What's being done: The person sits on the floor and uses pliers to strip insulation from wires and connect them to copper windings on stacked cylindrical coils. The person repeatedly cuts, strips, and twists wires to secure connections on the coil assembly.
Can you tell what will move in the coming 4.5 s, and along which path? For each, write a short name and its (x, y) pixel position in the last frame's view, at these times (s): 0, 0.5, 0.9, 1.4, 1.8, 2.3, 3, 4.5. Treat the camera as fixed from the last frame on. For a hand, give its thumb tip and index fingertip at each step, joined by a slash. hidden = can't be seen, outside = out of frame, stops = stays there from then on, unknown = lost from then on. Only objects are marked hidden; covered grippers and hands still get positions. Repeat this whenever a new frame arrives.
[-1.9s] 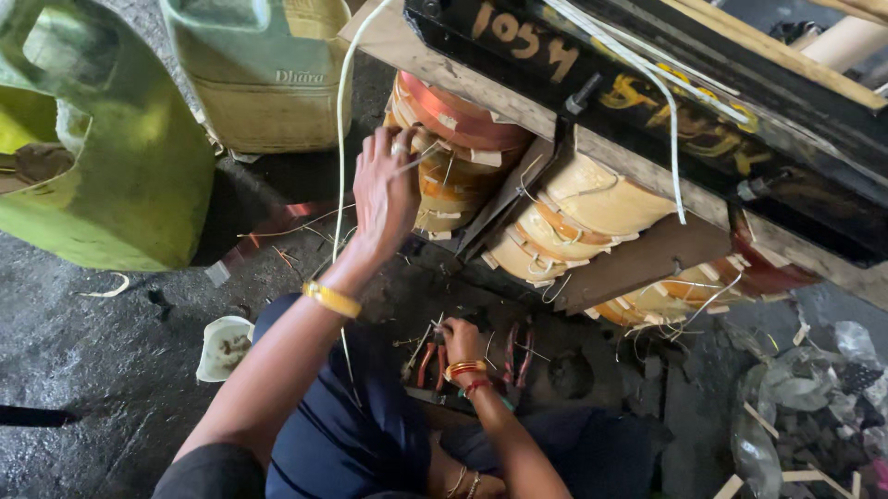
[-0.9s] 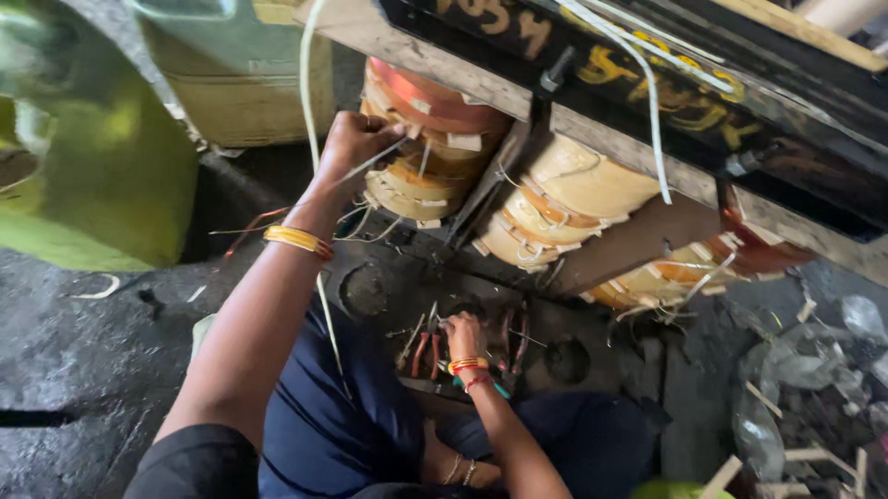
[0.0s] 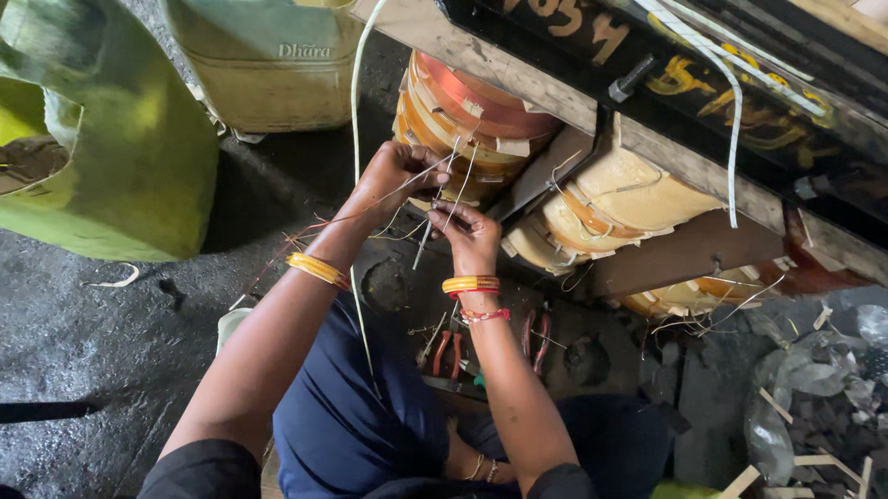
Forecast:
long reddish copper wire: (326, 223) (319, 221) (322, 223) (321, 220) (313, 222) (313, 222) (305, 225) (317, 222)
short white insulating sleeve: (423, 244) (422, 244) (435, 212) (437, 180) (444, 149) (442, 151) (436, 162) (451, 155)
short white insulating sleeve: hidden hidden hidden hidden hidden hidden (458, 328) (435, 268)
thin paper-covered lead wire: (465, 183) (465, 183) (465, 183) (465, 183) (465, 183) (465, 183) (467, 192) (459, 207)
left hand: (444, 177)/(442, 178) (447, 177)/(442, 175) (441, 172)/(442, 170) (458, 147)/(447, 148) (439, 160)/(429, 157) (434, 169)/(428, 177) (452, 160)/(448, 162) (472, 150)/(473, 158)
right hand: (432, 215)/(435, 205) (431, 213)/(434, 203) (449, 179)/(462, 177) (430, 209)/(429, 202) (428, 203)/(427, 196) (424, 198)/(419, 195) (461, 327)/(463, 318) (444, 254)/(449, 238)

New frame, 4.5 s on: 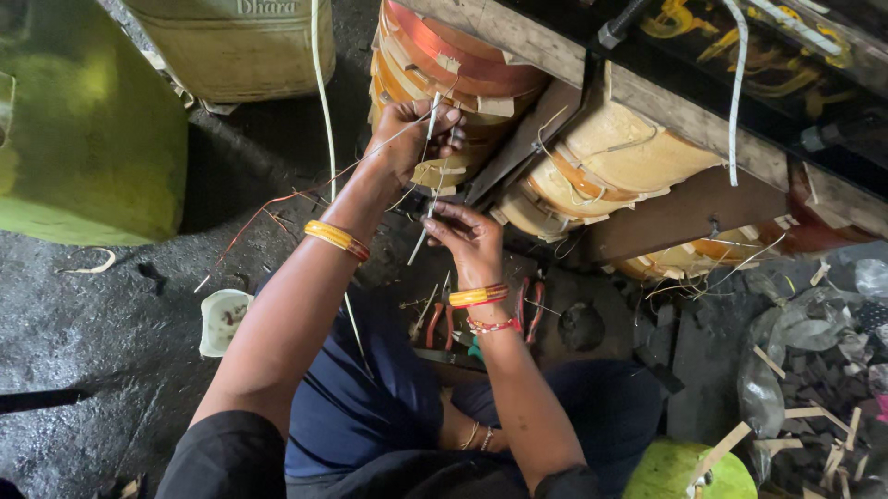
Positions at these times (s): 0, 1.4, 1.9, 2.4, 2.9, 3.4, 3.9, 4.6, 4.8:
long reddish copper wire: (294, 195) (293, 193) (293, 195) (298, 193) (294, 188) (205, 73) (210, 104) (173, 49) (201, 89)
short white insulating sleeve: (422, 238) (446, 155) (446, 146) (458, 123) (447, 117) (442, 114) (451, 112) (444, 112) (442, 113)
thin paper-covered lead wire: (441, 173) (439, 181) (438, 178) (454, 182) (452, 156) (438, 174) (429, 173) (414, 172) (409, 171)
left hand: (454, 111)/(457, 119) (453, 113)/(457, 119) (456, 115)/(449, 117) (455, 122)/(456, 130) (411, 128)/(401, 116) (435, 125)/(415, 115) (447, 136)/(435, 132) (432, 116)/(434, 106) (418, 109)/(418, 107)
right hand: (430, 224)/(435, 206) (458, 138)/(467, 134) (441, 163)/(441, 161) (457, 161)/(445, 162) (458, 139)/(449, 142) (446, 149)/(444, 138) (435, 160)/(439, 144) (433, 149)/(437, 133) (435, 138)/(435, 127)

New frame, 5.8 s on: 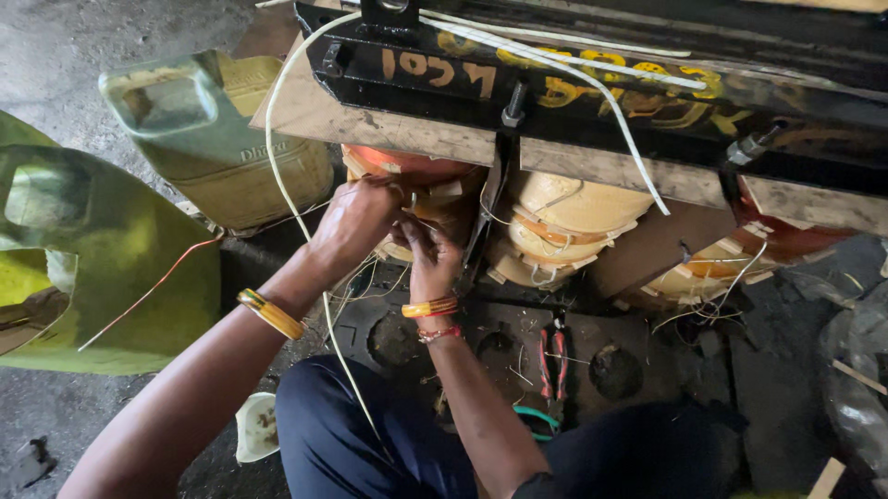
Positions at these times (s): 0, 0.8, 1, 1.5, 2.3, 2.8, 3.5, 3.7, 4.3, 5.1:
long reddish copper wire: (218, 238) (191, 209) (190, 201) (194, 201) (203, 207) (208, 200) (219, 212) (220, 202) (229, 227) (206, 234)
left hand: (388, 211)/(391, 208) (394, 207)/(401, 203) (390, 208)/(399, 202) (392, 207)/(408, 200) (395, 209)/(406, 204) (394, 208)/(399, 202) (398, 208)/(409, 202) (401, 210)/(405, 203) (397, 207)/(410, 203) (391, 215)/(399, 207)
right hand: (409, 226)/(408, 217) (411, 227)/(424, 223) (411, 227)/(418, 215) (422, 236)/(431, 230) (422, 228)/(427, 226) (418, 223)/(418, 219) (429, 224)/(437, 218) (418, 231)/(434, 221) (424, 241)/(434, 233) (415, 224)/(434, 209)

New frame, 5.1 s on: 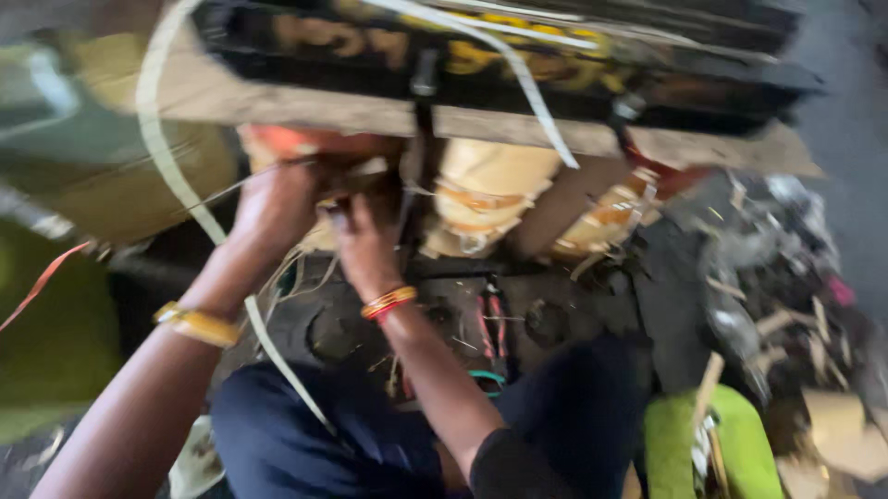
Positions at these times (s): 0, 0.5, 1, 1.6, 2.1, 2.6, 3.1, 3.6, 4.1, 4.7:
green-handled wire cutters: (484, 381) (484, 381) (458, 384) (404, 249) (369, 210) (368, 212) (449, 356) (460, 358) (451, 345) (453, 346)
long reddish copper wire: (83, 247) (142, 255) (132, 241) (120, 224) (149, 213) (154, 209) (136, 215) (91, 234) (89, 241) (87, 248)
thin paper-covered lead wire: hidden hidden hidden hidden hidden hidden hidden hidden (326, 247) (338, 220)
left hand: (309, 202)/(316, 193) (304, 199)/(322, 184) (300, 202)/(314, 199) (326, 188)/(330, 190) (351, 176)/(348, 184) (354, 174)/(350, 184) (346, 194)/(343, 193) (316, 183)/(320, 161) (325, 266)/(321, 232) (334, 260)/(339, 228)
right hand: (336, 208)/(354, 191) (339, 262)/(339, 247) (469, 405)/(468, 373) (436, 258)/(433, 240) (418, 206)/(420, 199) (399, 210)/(411, 198) (455, 365)/(467, 355) (458, 366)/(469, 353) (463, 367)/(463, 337) (467, 354)/(462, 346)

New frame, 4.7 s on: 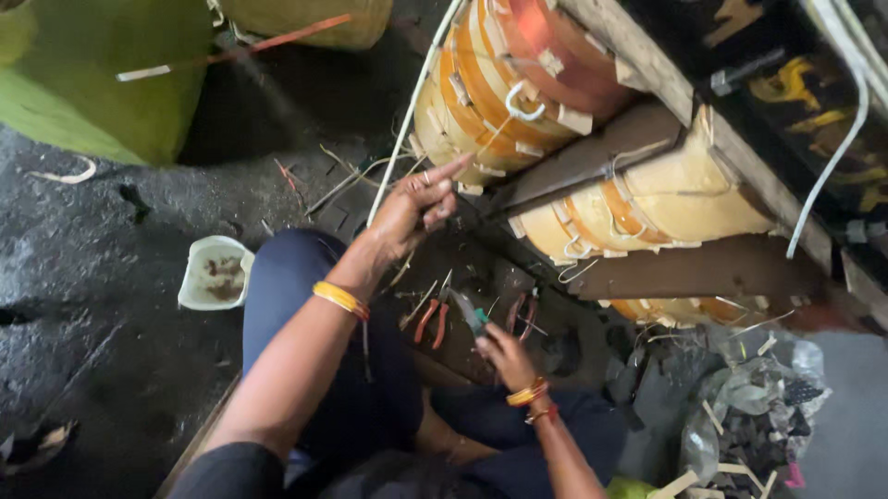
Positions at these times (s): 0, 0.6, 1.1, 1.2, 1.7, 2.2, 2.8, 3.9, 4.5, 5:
small flat knife blade: (468, 312) (492, 155) (493, 146) (492, 144) (503, 140) (485, 160) (409, 201) hidden (514, 225) (457, 220)
thin paper-covered lead wire: (479, 152) (476, 150) (476, 152) (476, 151) (477, 153) (475, 158) (457, 182) (461, 189) (453, 182) (453, 182)
left hand: (451, 187)/(471, 159) (458, 190)/(481, 164) (460, 193)/(482, 167) (460, 191)/(482, 165) (455, 190)/(477, 164) (448, 191)/(466, 173) (431, 213)/(440, 212) (410, 240)/(412, 247) (408, 182)/(408, 148) (426, 148)/(420, 147)
right hand: (482, 339)/(480, 329) (507, 176)/(514, 154) (512, 174)/(511, 154) (507, 167)/(509, 162) (516, 172)/(512, 168) (498, 181)/(499, 177) (463, 227)/(452, 209) (481, 188)/(479, 181) (501, 253)/(493, 250) (470, 241)/(468, 244)

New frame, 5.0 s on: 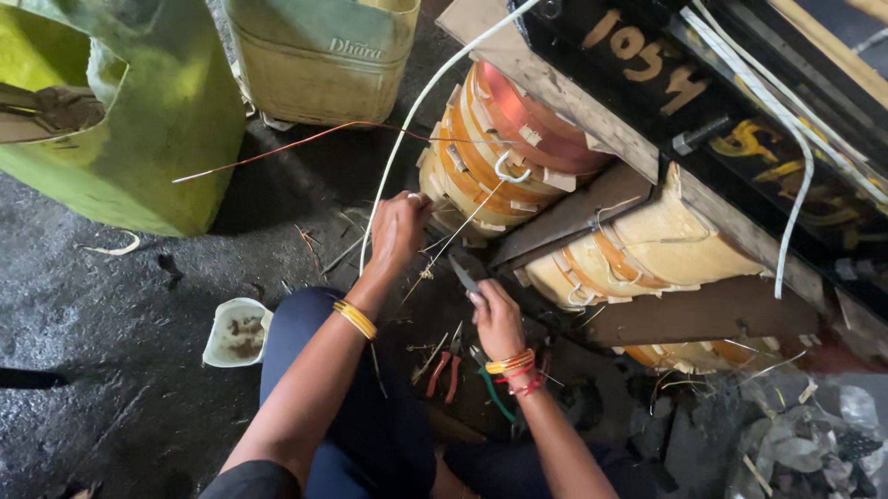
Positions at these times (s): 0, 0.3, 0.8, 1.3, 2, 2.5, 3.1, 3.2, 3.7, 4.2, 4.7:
small flat knife blade: (463, 274) (467, 271) (477, 231) hidden hidden hidden hidden hidden hidden (479, 306) hidden
thin paper-covered lead wire: (437, 243) (450, 230) (444, 233) (443, 234) (447, 234) (446, 243) (436, 248) (436, 251) (421, 261) (419, 262) (416, 253)
left hand: (431, 209)/(426, 209) (448, 243)/(435, 229) (438, 254)/(446, 245) (440, 256)/(449, 245) (443, 265)/(454, 256) (445, 274)/(459, 278) (433, 278)/(447, 285) (436, 294)/(447, 306) (422, 301)/(433, 311) (417, 303)/(428, 303) (413, 277)/(416, 292)
right hand: (476, 294)/(475, 297) (474, 290)/(474, 295) (485, 246)/(489, 252) (468, 222)/(460, 215) (467, 226)/(465, 214) (466, 237)/(458, 228) (457, 268)/(447, 263) (459, 281)/(447, 276) (449, 277)/(438, 267) (489, 344)/(484, 334) (475, 385)/(492, 362)

